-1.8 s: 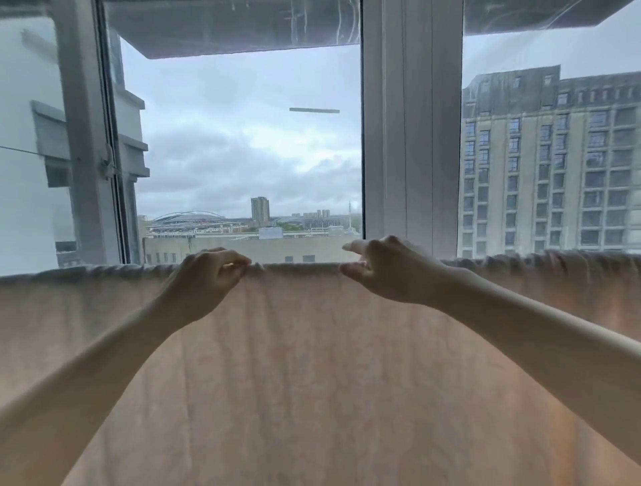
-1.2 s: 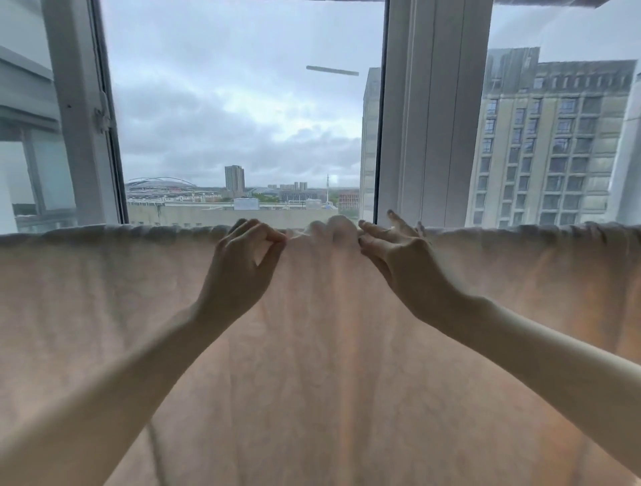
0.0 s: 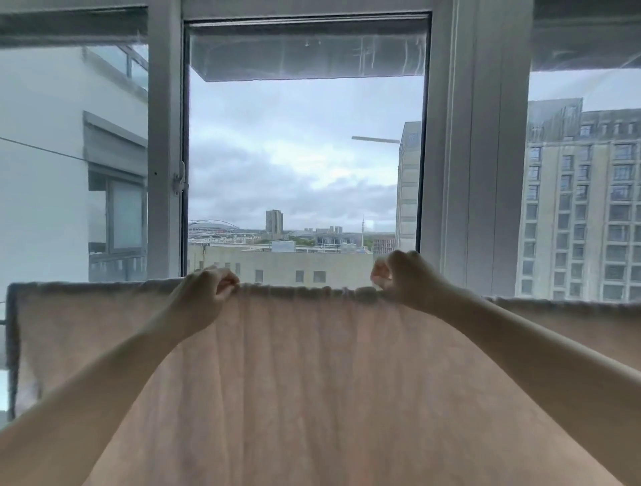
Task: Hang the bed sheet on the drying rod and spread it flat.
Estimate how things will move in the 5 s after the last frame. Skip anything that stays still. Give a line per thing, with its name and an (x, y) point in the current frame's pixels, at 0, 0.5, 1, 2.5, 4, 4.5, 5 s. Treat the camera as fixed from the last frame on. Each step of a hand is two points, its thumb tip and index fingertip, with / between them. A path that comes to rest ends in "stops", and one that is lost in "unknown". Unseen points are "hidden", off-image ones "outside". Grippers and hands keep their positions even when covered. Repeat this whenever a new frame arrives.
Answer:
pink bed sheet: (361, 389) (348, 386) (336, 374) (203, 408) (183, 384) (148, 380) (120, 385)
left hand: (232, 286)/(238, 282) (229, 277)/(230, 283) (222, 283)/(223, 282) (121, 293)/(121, 293) (77, 290)/(87, 280) (56, 268)/(64, 267) (32, 282)/(45, 282)
right hand: (373, 279)/(374, 279) (347, 279)/(358, 291) (318, 273)/(314, 276) (214, 276)/(219, 274) (129, 292)/(149, 284) (154, 252)/(149, 260) (66, 282)/(91, 292)

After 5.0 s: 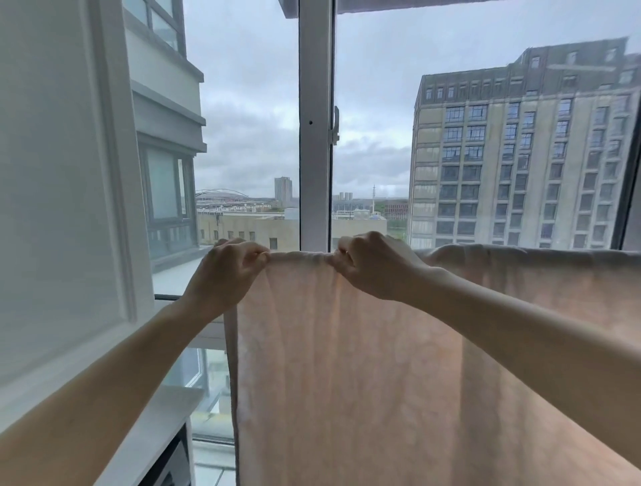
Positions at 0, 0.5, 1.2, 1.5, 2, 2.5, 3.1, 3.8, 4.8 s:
pink bed sheet: (436, 376) (416, 369) (406, 358) (429, 365) (389, 346) (315, 370) (279, 378) (316, 378) (358, 366)
left hand: (265, 252)/(268, 252) (257, 252)/(243, 258) (298, 274)/(264, 240) (295, 262)/(275, 239) (236, 233)/(232, 228) (99, 279)/(114, 296) (13, 369)/(17, 374) (168, 376)/(168, 361) (229, 285)/(228, 285)
right hand: (327, 251)/(351, 264) (336, 231)/(345, 248) (310, 240)/(325, 255) (366, 251)/(385, 258) (314, 217)/(324, 232) (253, 234)/(266, 250) (232, 237)/(245, 250) (241, 255)/(246, 253) (322, 246)/(332, 259)

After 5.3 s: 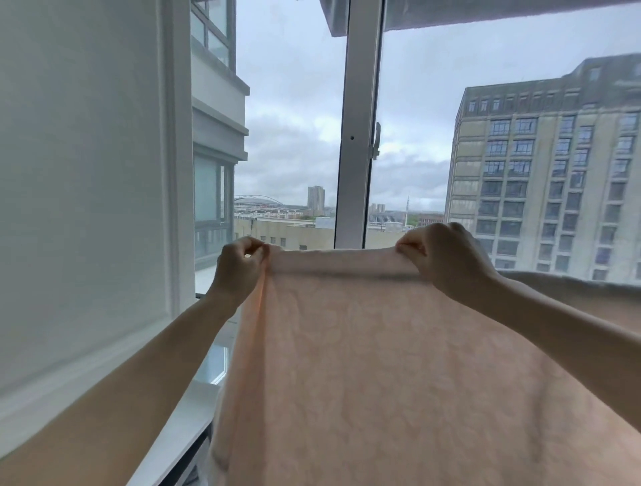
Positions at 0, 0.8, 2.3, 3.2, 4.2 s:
pink bed sheet: (426, 376) (409, 376) (465, 379) (497, 378) (514, 400)
left hand: (265, 244)/(271, 248) (237, 275)/(239, 273) (351, 279)/(350, 267) (376, 297)/(379, 273) (411, 310)/(414, 267)
right hand: (398, 246)/(396, 249) (344, 257)/(349, 263) (460, 262)/(462, 275) (495, 265)/(495, 272) (505, 271)/(499, 264)

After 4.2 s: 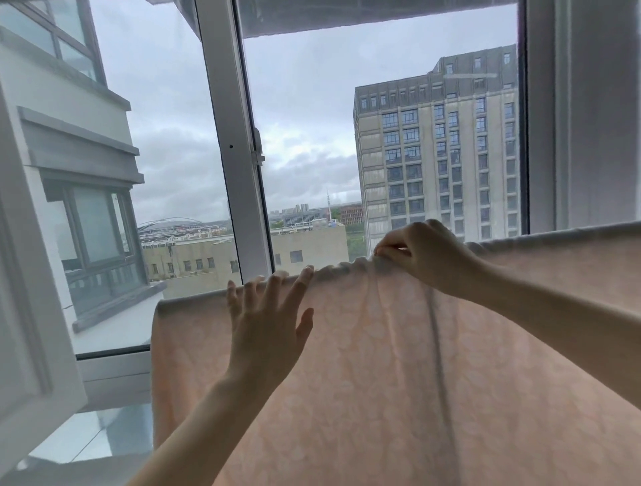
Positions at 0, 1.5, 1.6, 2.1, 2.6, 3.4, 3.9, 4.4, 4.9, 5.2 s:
pink bed sheet: (406, 371) (403, 362) (405, 363) (452, 360) (467, 355) (476, 351) (480, 345) (497, 346) (545, 348) (546, 351)
left hand: (308, 312)/(302, 269) (358, 300)/(344, 260) (355, 301)/(341, 261) (421, 280)/(396, 253) (438, 282)/(416, 248) (449, 268)/(421, 243) (484, 272)/(456, 244) (483, 273)/(456, 245) (533, 266)/(498, 240) (522, 265)/(492, 243)
right hand: (378, 255)/(374, 249) (417, 244)/(412, 243) (432, 228)/(431, 228) (457, 245)/(457, 245) (482, 240)/(471, 236) (498, 240)/(505, 238) (519, 238)/(514, 234) (547, 218)/(537, 215) (560, 230)/(545, 228) (591, 216)/(566, 207)

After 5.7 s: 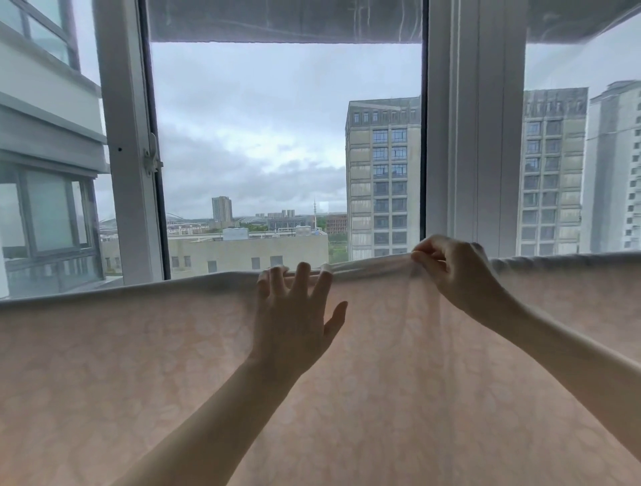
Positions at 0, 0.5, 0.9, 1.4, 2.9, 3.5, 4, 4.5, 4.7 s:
pink bed sheet: (330, 381) (357, 377) (356, 378) (405, 376) (471, 373) (462, 371) (489, 374) (501, 368) (509, 366)
left hand: (339, 300)/(317, 274) (389, 307)/(373, 267) (377, 304)/(364, 261) (396, 301)/(372, 266) (483, 298)/(459, 260) (472, 297)/(451, 257) (531, 296)/(507, 255) (527, 292)/(504, 255) (528, 292)/(507, 254)
right hand: (412, 256)/(411, 251) (435, 267)/(426, 264) (427, 276)/(425, 265) (482, 265)/(490, 261) (512, 252)/(506, 262) (551, 237)/(545, 232) (560, 255)/(553, 252) (572, 254)/(559, 248) (562, 252)/(553, 249)

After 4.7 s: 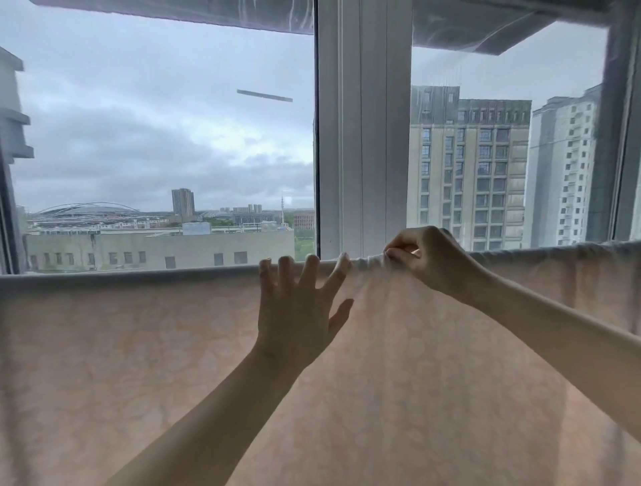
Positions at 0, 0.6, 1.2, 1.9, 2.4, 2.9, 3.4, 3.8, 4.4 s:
pink bed sheet: (320, 376) (364, 374) (385, 369) (432, 377) (429, 371) (455, 371) (468, 364) (468, 361) (523, 358)
left hand: (347, 296)/(335, 256) (394, 295)/(370, 258) (412, 294)/(394, 254) (463, 285)/(438, 253) (451, 290)/(428, 251) (484, 293)/(465, 254) (494, 292)/(474, 255) (495, 288)/(466, 256) (543, 283)/(518, 254)
right hand: (388, 254)/(383, 252) (432, 244)/(426, 246) (449, 256)/(441, 251) (483, 254)/(480, 253) (473, 250)/(473, 254) (501, 242)/(497, 241) (531, 254)/(525, 250) (572, 239)/(567, 238) (583, 245)/(575, 247)

